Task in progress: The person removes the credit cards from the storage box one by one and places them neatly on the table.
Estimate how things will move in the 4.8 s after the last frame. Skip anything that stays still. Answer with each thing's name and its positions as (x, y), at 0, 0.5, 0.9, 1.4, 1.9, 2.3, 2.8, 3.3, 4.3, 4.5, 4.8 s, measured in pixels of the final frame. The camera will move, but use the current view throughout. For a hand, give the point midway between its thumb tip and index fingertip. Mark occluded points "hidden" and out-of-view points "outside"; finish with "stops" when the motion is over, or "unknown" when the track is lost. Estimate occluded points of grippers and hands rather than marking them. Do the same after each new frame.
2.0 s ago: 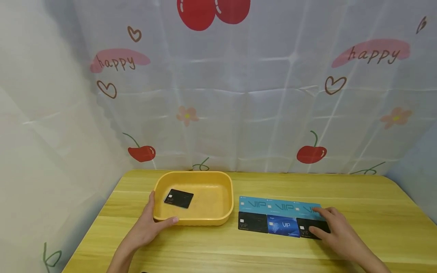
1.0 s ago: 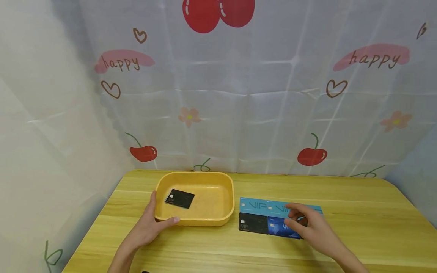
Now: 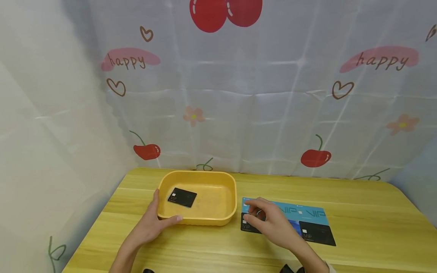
right hand: (244, 209) (224, 203) (213, 201) (197, 196) (188, 195) (184, 197) (184, 198) (187, 201) (187, 199) stops

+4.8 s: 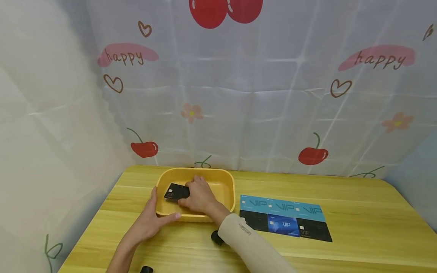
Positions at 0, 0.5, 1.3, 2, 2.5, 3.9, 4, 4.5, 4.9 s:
black VIP card: (178, 193) (181, 194) (196, 189) (209, 197) (223, 203) (249, 231) (251, 234) (255, 243) (254, 243)
right hand: (184, 195) (186, 195) (200, 192) (213, 200) (226, 205) (251, 233) (252, 237) (256, 246) (255, 247)

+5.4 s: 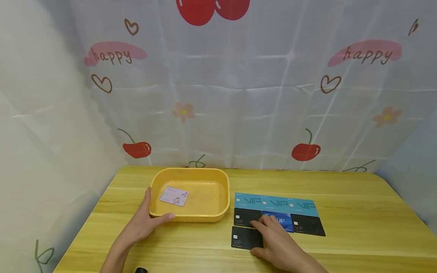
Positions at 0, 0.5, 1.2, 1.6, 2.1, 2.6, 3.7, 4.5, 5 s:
right hand: (249, 240) (249, 243) (250, 242) (249, 241) (242, 227) (230, 220) (200, 203) (184, 199) (177, 196)

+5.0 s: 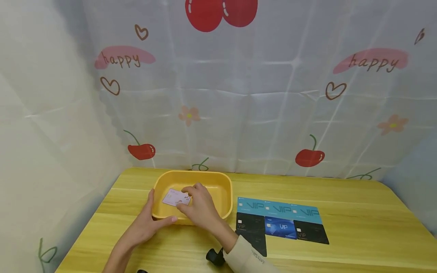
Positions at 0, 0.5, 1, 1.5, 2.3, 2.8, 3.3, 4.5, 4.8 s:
pale pink patterned card: (177, 198) (177, 198) (174, 197) (174, 198) (175, 199) (174, 197) (176, 195) (182, 197) (186, 197)
right hand: (180, 199) (173, 193) (173, 200) (179, 204) (182, 204) (182, 203) (183, 199) (187, 200) (191, 199)

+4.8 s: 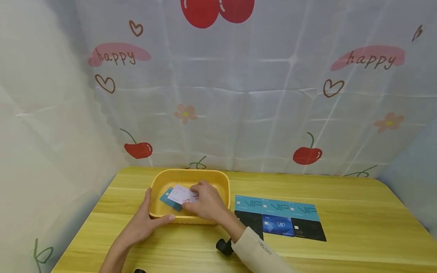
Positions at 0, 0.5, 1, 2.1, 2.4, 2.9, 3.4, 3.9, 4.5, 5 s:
pale pink patterned card: (183, 196) (189, 198) (197, 209) (215, 226) (221, 233) (239, 243) (255, 253) (270, 255) (285, 258) (284, 251)
right hand: (188, 198) (194, 201) (200, 210) (216, 230) (221, 235) (235, 247) (252, 254) (268, 256) (283, 260) (283, 254)

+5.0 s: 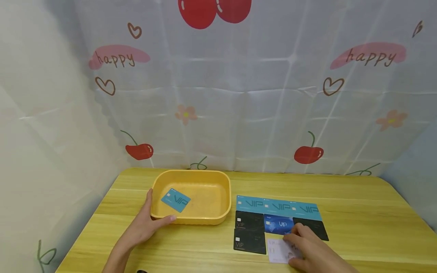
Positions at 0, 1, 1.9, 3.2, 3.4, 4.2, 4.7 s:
right hand: (285, 254) (283, 249) (283, 245) (246, 230) (240, 227) (216, 217) (202, 206)

